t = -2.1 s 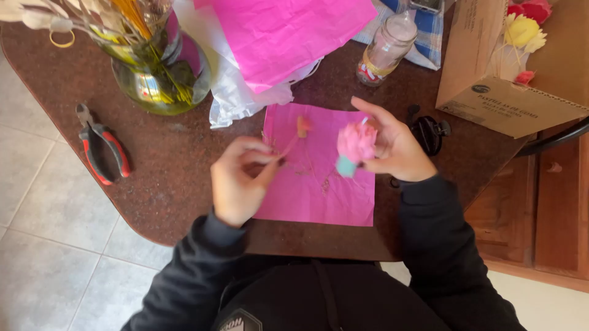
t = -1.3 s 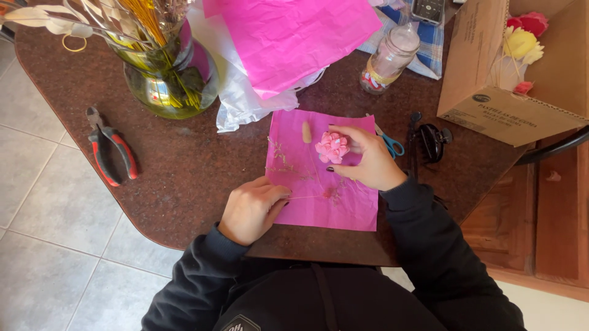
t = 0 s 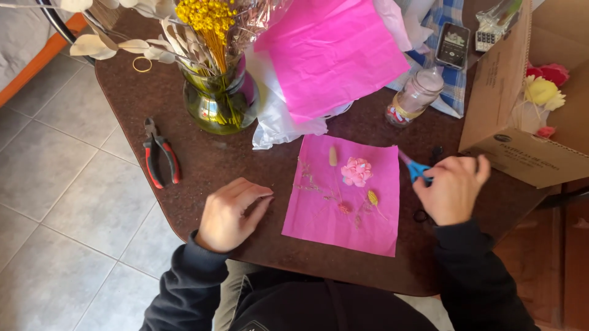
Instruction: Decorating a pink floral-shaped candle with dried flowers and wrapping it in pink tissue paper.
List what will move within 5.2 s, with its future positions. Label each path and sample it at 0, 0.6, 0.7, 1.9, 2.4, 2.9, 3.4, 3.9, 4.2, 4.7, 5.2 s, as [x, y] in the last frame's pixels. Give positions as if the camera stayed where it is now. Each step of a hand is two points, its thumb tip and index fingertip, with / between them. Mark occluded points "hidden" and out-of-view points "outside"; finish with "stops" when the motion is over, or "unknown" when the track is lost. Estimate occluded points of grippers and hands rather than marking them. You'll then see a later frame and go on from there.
blue-handled scissors: [415, 168] [457, 116] [437, 106] [264, 18] [253, 14] [252, 19] [249, 24] [243, 31] [245, 35] [316, 88] [424, 209]
pink dried flower stem: hidden outside outside outside outside outside outside outside outside [284, 126] [331, 222]
small pink dried flower bud: hidden hidden hidden outside outside outside outside outside outside [224, 140] [250, 240]
left hand: [267, 201]/[267, 194] [213, 124]/[216, 114] [204, 89]/[204, 77] outside outside outside outside outside outside [145, 30]/[146, 32] [310, 232]/[306, 233]
right hand: [418, 181]/[425, 179] [457, 124]/[468, 111] [438, 114]/[450, 100] [279, 44]/[301, 33] [271, 42]/[294, 27] [268, 49]/[290, 35] [265, 50]/[286, 34] [254, 58]/[283, 56] [259, 57]/[289, 56] [327, 123]/[355, 101] [429, 235]/[438, 236]

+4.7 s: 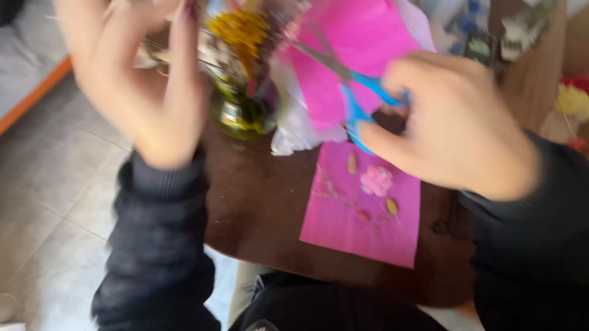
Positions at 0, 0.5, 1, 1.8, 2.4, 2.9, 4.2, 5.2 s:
blue-handled scissors: [354, 87] [447, 217] [457, 224] [448, 198] [435, 179] [464, 30] outside outside
pink dried flower stem: [305, 122] [344, 225] [351, 223] stops
small pink dried flower bud: [245, 127] [260, 242] [288, 186] stops
left hand: [176, 17]/[177, 20] [325, 234]/[321, 235] [269, 245]/[262, 226] [280, 182]/[272, 176] [253, 12]/outside [274, 21]/outside outside outside
right hand: [362, 126]/[396, 103] [451, 244]/[461, 246] [454, 241]/[453, 239] [451, 219]/[456, 214] [444, 205]/[463, 195] [460, 60]/[463, 54] outside outside/[443, 4]

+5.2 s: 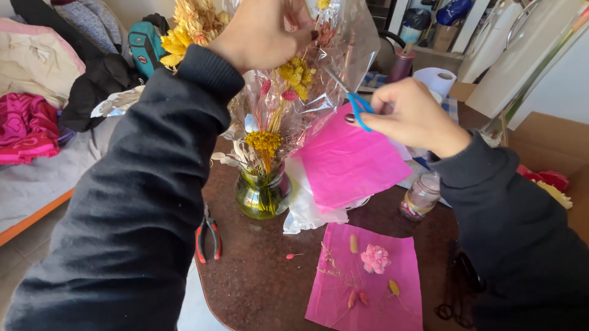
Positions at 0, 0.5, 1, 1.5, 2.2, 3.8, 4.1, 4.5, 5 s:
blue-handled scissors: [352, 101] [342, 95] [338, 97] [376, 98] [450, 269] [452, 250] [456, 247] [461, 243] [379, 225]
yellow dried flower stem: [323, 4] [339, 18] [359, 33] [350, 166] [342, 280] [332, 291] stops
left hand: [306, 40]/[306, 33] [316, 42]/[316, 34] [322, 57]/[328, 48] unknown
right hand: [369, 117]/[377, 122] [353, 111]/[367, 115] [341, 109]/[363, 112] [374, 112]/[390, 113] [447, 281]/[461, 290] [463, 251]/[471, 256] unknown

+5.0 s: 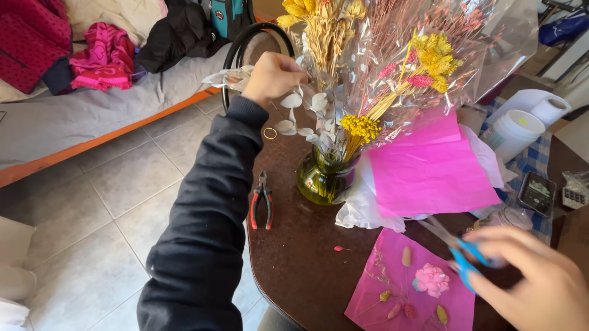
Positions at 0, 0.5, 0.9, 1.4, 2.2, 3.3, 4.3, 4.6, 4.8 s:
blue-handled scissors: [460, 250] [340, 93] [336, 88] [336, 95] [318, 109] [338, 102] [500, 292] [516, 281] [516, 281]
wispy branched dried sprig: hidden hidden hidden hidden [270, 72] [236, 51] [437, 216] [432, 215] [421, 214]
left hand: [306, 80]/[299, 78] [303, 93]/[297, 84] [318, 89]/[305, 89] [310, 99]/[308, 92] [306, 90]/[309, 99] [274, 71]/[273, 70] [424, 241]/[427, 237] [418, 239]/[422, 234] [408, 235]/[414, 229]
right hand: [467, 268]/[477, 252] [359, 108]/[385, 109] [355, 107]/[376, 105] [355, 111]/[372, 101] [349, 117]/[359, 109] [367, 124]/[391, 114] [488, 309]/[495, 313] [480, 274]/[487, 266] [471, 276]/[476, 270]

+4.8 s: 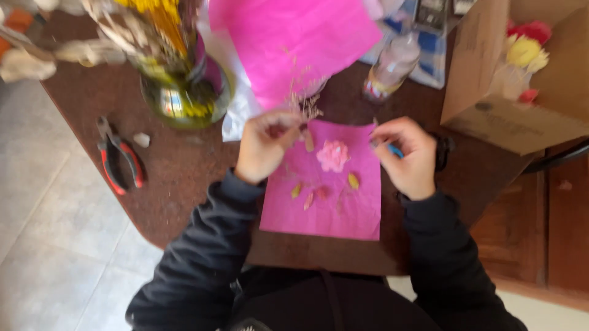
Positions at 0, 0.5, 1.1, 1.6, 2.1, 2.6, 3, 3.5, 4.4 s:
pink flower-shaped candle: [332, 155] [332, 155] [350, 140] [347, 132] [337, 136] [331, 135] [305, 112] [277, 96] [295, 123]
wispy branched dried sprig: [304, 97] [289, 89] [317, 106] [328, 116] [320, 109] [316, 105] [278, 83] [248, 72] [262, 84]
beige bunny tail grass stem: [308, 141] [308, 141] [308, 141] [308, 141] [308, 141] [308, 141] [308, 141] [308, 141] [315, 107]
left hand: [299, 129]/[302, 119] [294, 125]/[293, 112] [307, 138]/[310, 122] [319, 158]/[326, 140] [328, 160]/[321, 136] [332, 156]/[321, 119] [315, 142]/[300, 105] [292, 122]/[273, 92] [304, 144]/[292, 105]
right hand: [372, 142]/[375, 134] [336, 178]/[338, 126] [347, 165]/[356, 120] [344, 154]/[354, 111] [332, 159]/[347, 117] [344, 166]/[383, 106] [369, 142]/[370, 134] [330, 161]/[326, 156] [325, 157]/[329, 151]

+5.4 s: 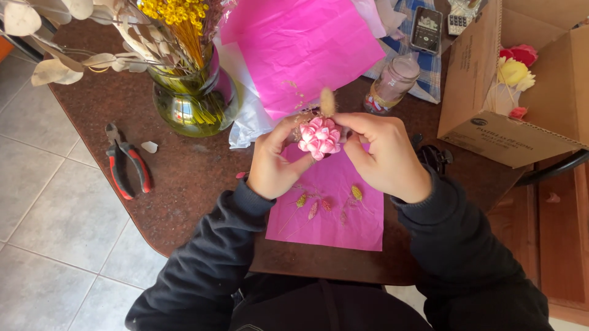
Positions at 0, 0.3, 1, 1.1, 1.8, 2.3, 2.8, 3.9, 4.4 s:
pink flower-shaped candle: [319, 137] [318, 130] [318, 129] [319, 132] [329, 147] stops
wispy branched dried sprig: [300, 101] [301, 98] [302, 97] [304, 99] [324, 116] [324, 120] stops
beige bunny tail grass stem: [327, 101] [326, 97] [324, 94] [326, 96] [346, 105] [342, 111] stops
left hand: [320, 153]/[311, 116] [320, 147]/[311, 110] [318, 146]/[311, 110] [318, 147]/[312, 113] [320, 158]/[319, 127] stops
right hand: [349, 135]/[334, 117] [352, 139]/[332, 112] [346, 142]/[326, 108] [347, 143]/[327, 109] [353, 120]/[348, 115] [346, 118]/[349, 108] [348, 114]/[352, 105] [354, 121]/[345, 114] [379, 87]/[380, 79]

